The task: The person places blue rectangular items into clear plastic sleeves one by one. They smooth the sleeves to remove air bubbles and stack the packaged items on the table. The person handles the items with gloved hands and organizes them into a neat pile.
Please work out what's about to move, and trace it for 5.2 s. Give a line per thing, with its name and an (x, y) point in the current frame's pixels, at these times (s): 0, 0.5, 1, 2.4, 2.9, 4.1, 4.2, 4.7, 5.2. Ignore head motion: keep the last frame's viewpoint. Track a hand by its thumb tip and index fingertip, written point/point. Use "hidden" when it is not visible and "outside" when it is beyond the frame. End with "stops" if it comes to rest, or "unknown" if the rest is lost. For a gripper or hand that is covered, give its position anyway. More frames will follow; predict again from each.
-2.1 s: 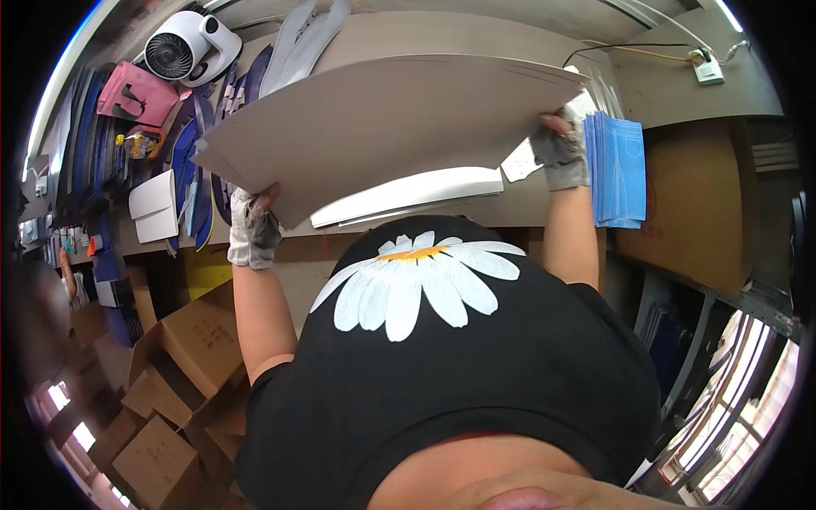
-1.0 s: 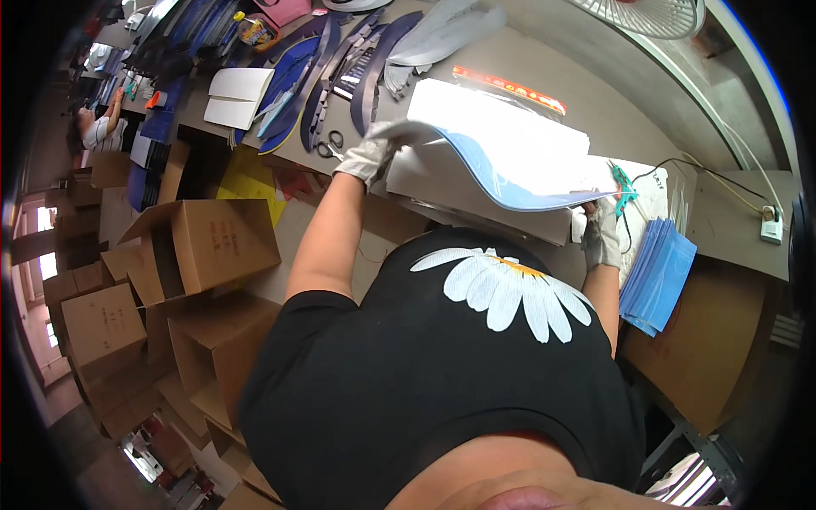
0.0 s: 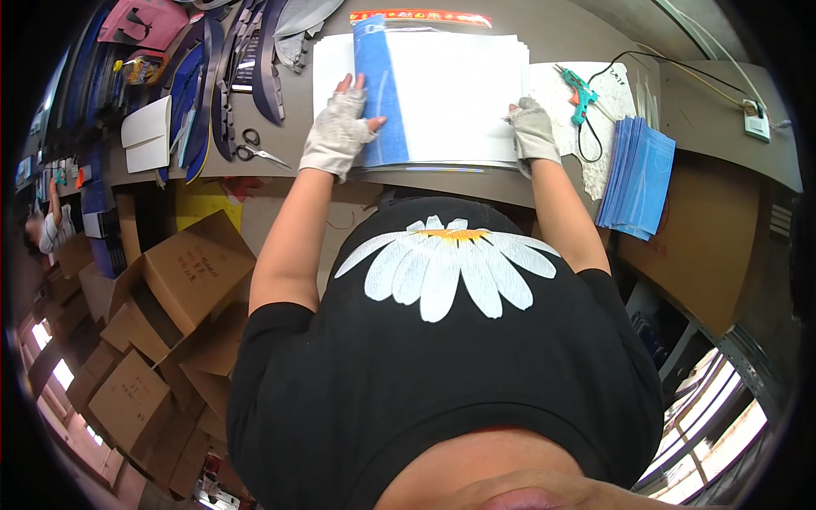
left hand: (381, 118)/(360, 76) (399, 119)/(385, 83) (405, 127)/(392, 88) (406, 115)/(384, 86) (404, 117)/(384, 85) (394, 83)/(378, 57) (395, 65)/(380, 39) (385, 34)/(363, 10) (376, 148)/(346, 129)
right hand: (511, 103)/(520, 98) (403, 89)/(423, 100) (407, 96)/(421, 107) (418, 100)/(423, 106) (414, 93)/(422, 92) (405, 129)/(409, 98) (405, 130)/(410, 98) (406, 128)/(409, 98) (401, 123)/(406, 91)

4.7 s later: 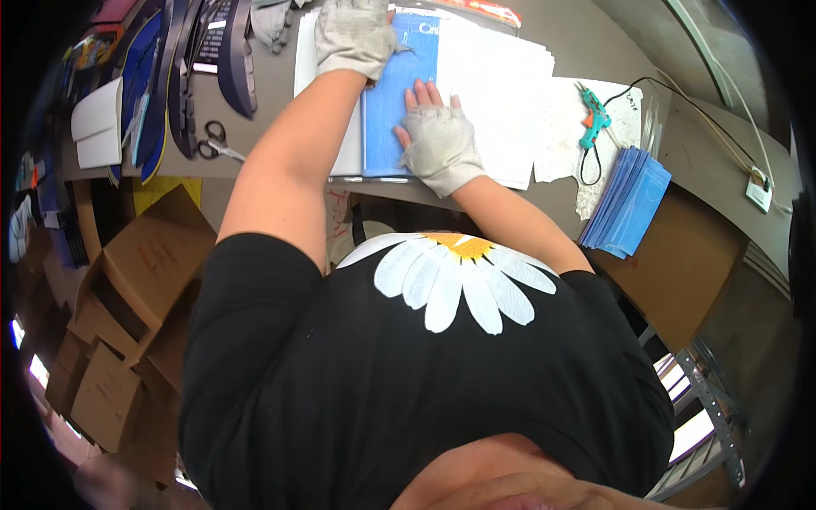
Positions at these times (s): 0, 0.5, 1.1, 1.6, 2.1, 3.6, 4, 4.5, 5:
blue denim-print sheet with white back: (440, 99) (439, 95) (436, 96) (439, 94) (431, 97) (406, 107) (409, 96) (413, 91) (416, 88)
left hand: (395, 13)/outside (362, 144)/(330, 120) (398, 23)/outside (377, 134)/(362, 93) (355, 68)/(348, 64) (375, 111)/(389, 78) (376, 113)/(387, 78) (403, 130)/(417, 97) (394, 130)/(408, 98)
right hand: (402, 129)/(411, 93) (398, 122)/(407, 84) (403, 130)/(412, 93) (496, 126)/(522, 111) (512, 135)/(528, 129) (418, 128)/(435, 94) (415, 126)/(431, 92) (416, 132)/(429, 95) (408, 141)/(415, 100)

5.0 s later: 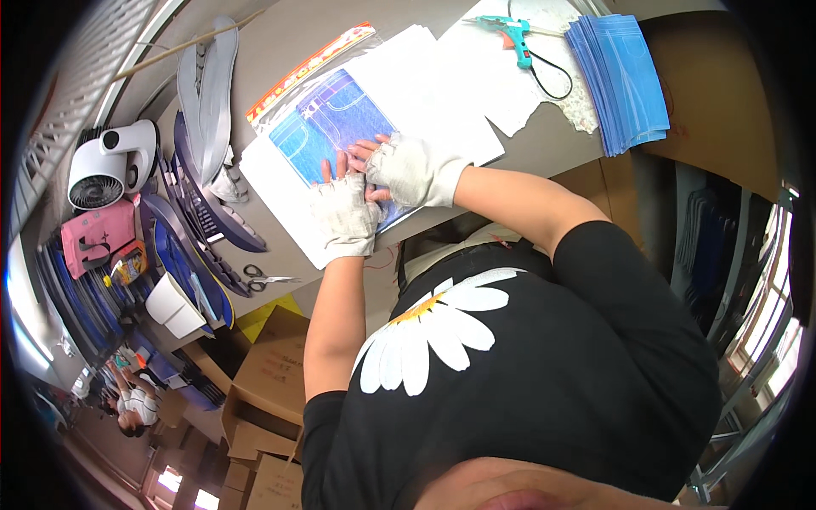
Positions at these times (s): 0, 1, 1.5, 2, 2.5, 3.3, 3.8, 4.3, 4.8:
blue denim-print sheet with white back: (351, 150) (353, 155) (355, 157) (361, 158) (351, 158) (358, 157) (349, 163) (367, 147) (371, 141)
left hand: (366, 191)/(355, 161) (369, 184)/(354, 156) (374, 185)/(353, 155) (311, 104)/(278, 84) (379, 215)/(343, 184) (395, 226)/(378, 173) (370, 240)/(332, 199) (360, 239)/(337, 204) (391, 222)/(351, 176)
right hand: (377, 194)/(355, 162) (392, 202)/(375, 165) (333, 109)/(332, 70) (317, 113)/(313, 67) (383, 202)/(373, 154) (433, 192)/(443, 171) (412, 207)/(400, 160) (447, 149)/(450, 151) (447, 159)/(453, 132)

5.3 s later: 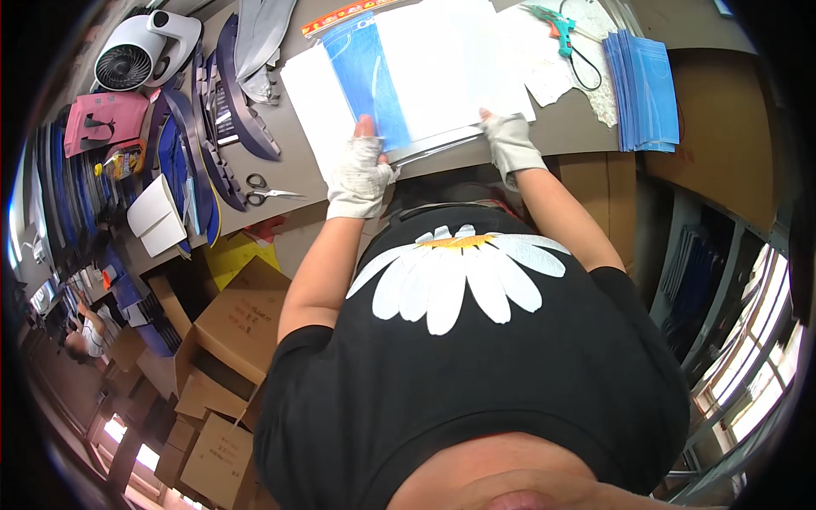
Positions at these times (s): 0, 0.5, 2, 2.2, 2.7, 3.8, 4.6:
blue denim-print sheet with white back: (414, 79) (386, 82) (406, 76) (404, 79) (407, 78) (404, 80) (399, 84)
left hand: (381, 152)/(367, 118) (340, 143)/(333, 145) (386, 132)/(351, 113) (309, 85)/(315, 89) (345, 60)/(327, 62) (370, 120)/(361, 123) (357, 72)/(328, 55)
right hand: (481, 111)/(502, 100) (386, 120)/(375, 107) (373, 91)/(384, 88) (373, 94)/(387, 86) (373, 98)/(383, 90) (373, 96)/(385, 94) (371, 102)/(381, 97)

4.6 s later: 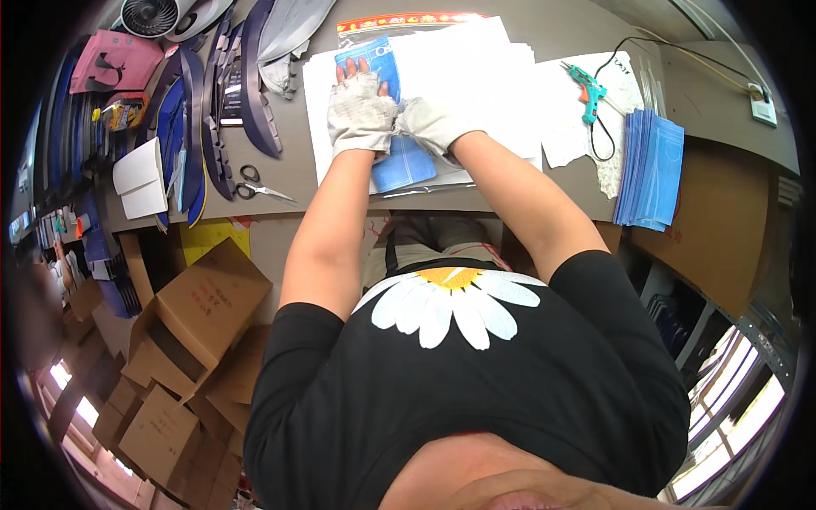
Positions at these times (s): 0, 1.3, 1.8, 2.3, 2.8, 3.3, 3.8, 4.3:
blue denim-print sheet with white back: (421, 108) (432, 106) (434, 98) (430, 102) (430, 106) (425, 104) (431, 100) (436, 105)
left hand: (383, 85)/(360, 58) (389, 128)/(372, 99) (395, 125)/(372, 97) (356, 66)/(335, 49) (345, 44)/(335, 31) (372, 152)/(345, 119) (361, 100)/(345, 70) (349, 43)/(335, 7)
right hand: (388, 120)/(399, 116) (405, 119)/(424, 108) (410, 117)/(426, 106) (403, 129)/(398, 89) (395, 156)/(384, 120) (389, 165)/(382, 113) (397, 156)/(385, 116) (404, 152)/(389, 115)

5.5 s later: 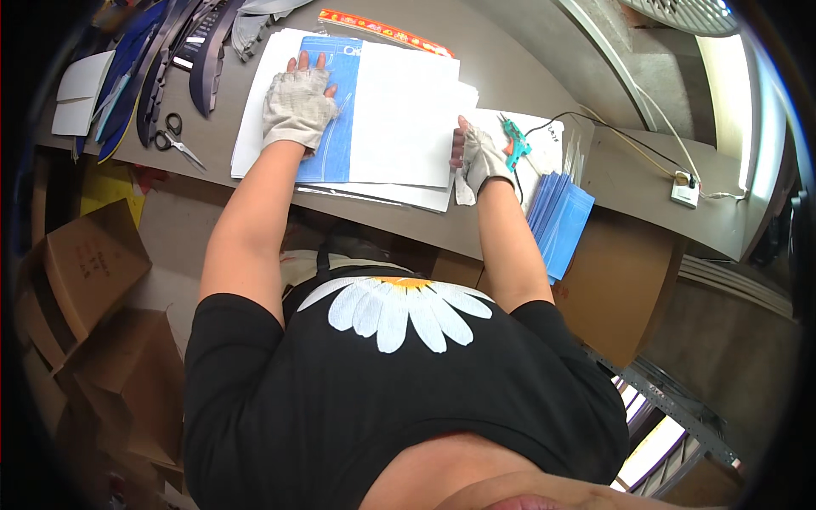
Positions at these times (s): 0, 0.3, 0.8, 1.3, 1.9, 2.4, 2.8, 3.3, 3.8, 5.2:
blue denim-print sheet with white back: (372, 115) (366, 112) (349, 112) (349, 112) (344, 112) (343, 108) (348, 112) (350, 119) stops
left hand: (329, 89)/(322, 56) (331, 90)/(324, 58) (331, 90)/(326, 60) (336, 97)/(344, 71) (343, 101)/(352, 75) (343, 101)/(351, 76) (345, 104)/(354, 76) (350, 111)/(361, 79) (353, 112)/(356, 79) (357, 120)/(365, 87)
right hand: (459, 117)/(454, 132) (416, 123)/(437, 102) (349, 128)/(379, 89) (343, 129)/(367, 87) (337, 128)/(361, 92) (350, 132)/(366, 101) (372, 86)/(397, 59) (343, 94)/(360, 71) (377, 50)/(388, 51) (377, 51)/(385, 50)

